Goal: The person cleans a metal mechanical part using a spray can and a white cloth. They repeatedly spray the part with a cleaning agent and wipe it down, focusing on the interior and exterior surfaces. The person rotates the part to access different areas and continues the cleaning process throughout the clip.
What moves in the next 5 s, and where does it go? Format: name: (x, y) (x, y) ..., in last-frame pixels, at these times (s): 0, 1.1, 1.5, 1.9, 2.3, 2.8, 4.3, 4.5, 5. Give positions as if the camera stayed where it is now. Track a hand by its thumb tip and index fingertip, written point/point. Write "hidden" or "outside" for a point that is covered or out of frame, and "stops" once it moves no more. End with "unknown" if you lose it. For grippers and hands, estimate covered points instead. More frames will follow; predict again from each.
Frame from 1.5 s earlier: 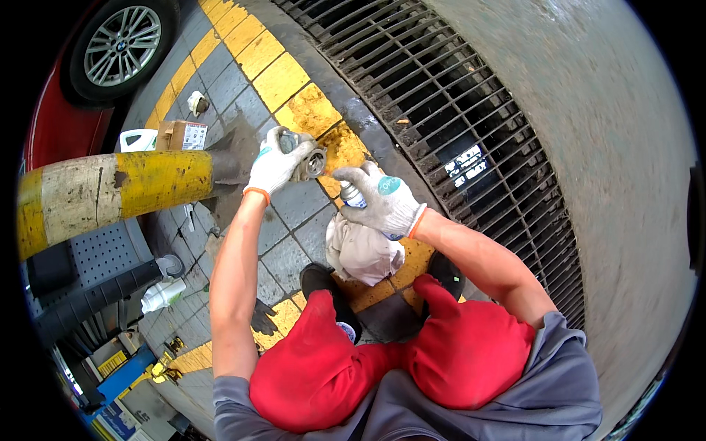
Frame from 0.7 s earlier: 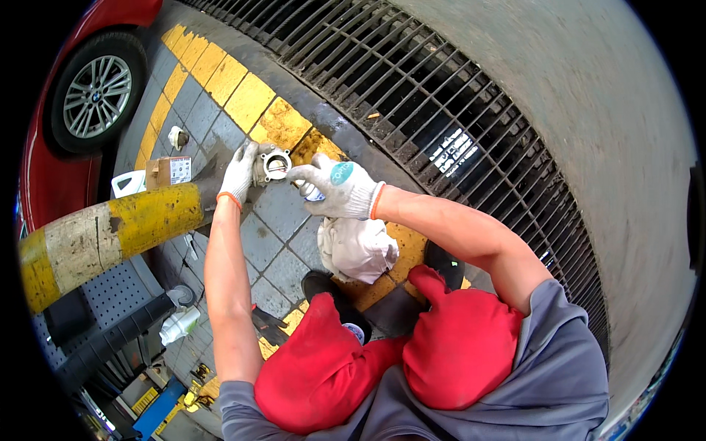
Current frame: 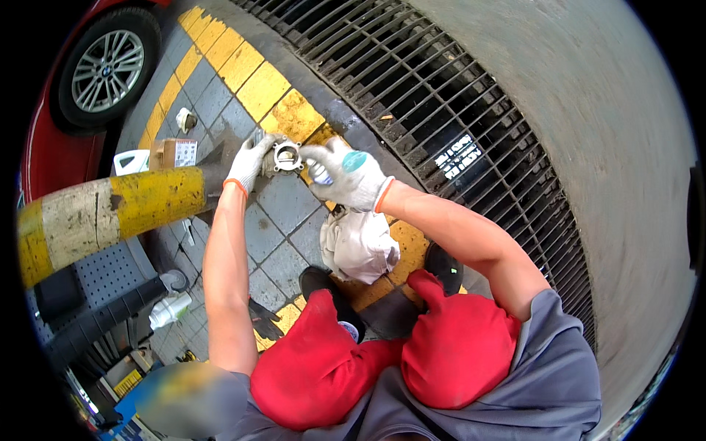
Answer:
metal throttle body: (279, 155) (275, 198) (273, 201) (270, 199) (269, 200) (268, 209) (270, 212) (270, 214) (291, 206)
spray can with red straw: (321, 174) (269, 151) stops
white cloth: (360, 244) (360, 244) (354, 239) (360, 241) (350, 249) (351, 245) (345, 233) (340, 238) (382, 227)
left hand: (270, 132)/(265, 136) (266, 190)/(250, 178) (264, 193)/(249, 181) (258, 190)/(245, 178) (258, 192)/(246, 179) (256, 199)/(245, 183) (256, 201)/(248, 190) stops
right hand: (317, 186)/(302, 150) (384, 189)/(388, 172) (372, 189)/(372, 179) (365, 196)/(365, 189) (334, 244)/(325, 235) (285, 191)/(302, 157) (341, 204)/(340, 194) (331, 196)/(328, 184) (289, 207)/(284, 202)

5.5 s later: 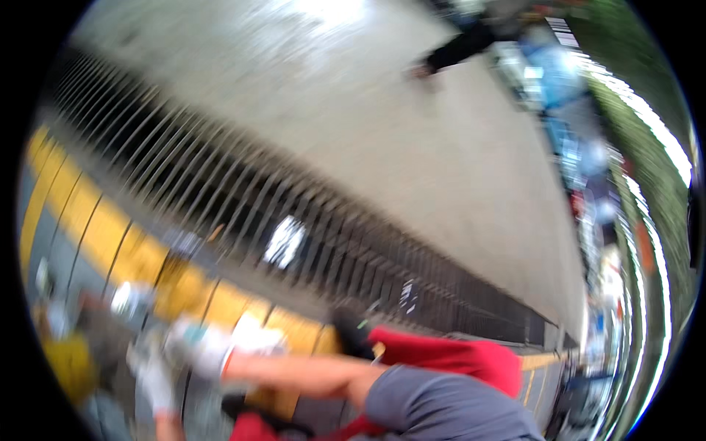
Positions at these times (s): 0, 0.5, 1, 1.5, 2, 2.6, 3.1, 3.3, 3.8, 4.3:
metal throttle body: (165, 348) (175, 327) (176, 328) (176, 324) (176, 319) (172, 325) (163, 327) (164, 330) stops
white cloth: (252, 337) (250, 341) (275, 325) (281, 317) (271, 322) (268, 333) (269, 333) (268, 324) (265, 328) (259, 330)
left hand: (151, 318)/(131, 315) (157, 317)/(142, 318) (160, 320)/(138, 313) (173, 322)/(143, 312) (181, 322)/(147, 312) (164, 324)/(140, 310) (149, 327)/(130, 311) (161, 331)/(134, 312) (153, 336)/(123, 316) (158, 332)/(127, 312)
right hand: (184, 340)/(184, 337) (209, 296)/(213, 290) (198, 334)/(201, 327) (201, 340)/(193, 323) (202, 338)/(193, 316) (194, 345)/(191, 342) (191, 326)/(190, 328) (201, 349)/(196, 334) (191, 360)/(189, 363) (198, 368)/(182, 346)

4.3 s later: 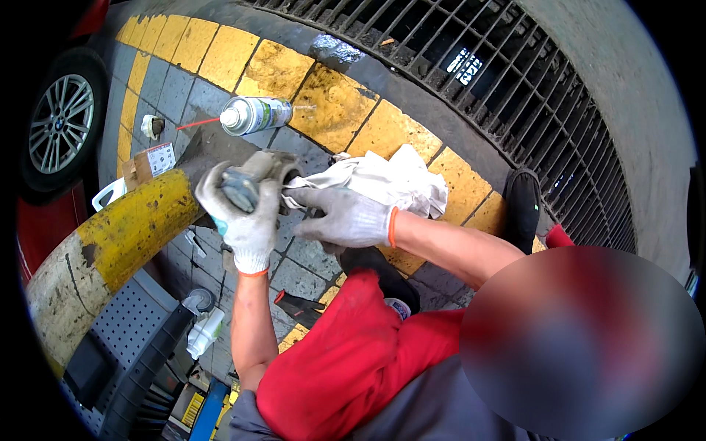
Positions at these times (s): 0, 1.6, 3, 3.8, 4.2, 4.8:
metal throttle body: (263, 183) (292, 187) (299, 172) (271, 191) (245, 214) (234, 233)
white cloth: (388, 183) (387, 177) (388, 168) (380, 181) (365, 204) (349, 207)
left hand: (260, 183)/(222, 165) (304, 186)/(266, 164) (318, 177)/(278, 153) (261, 187)/(233, 174) (201, 222)/(202, 193) (188, 250)/(192, 198)
right hand: (302, 223)/(289, 197) (318, 232)/(323, 221) (344, 214)/(348, 201) (322, 183)/(303, 190) (330, 170)/(322, 166) (335, 165)/(332, 148)

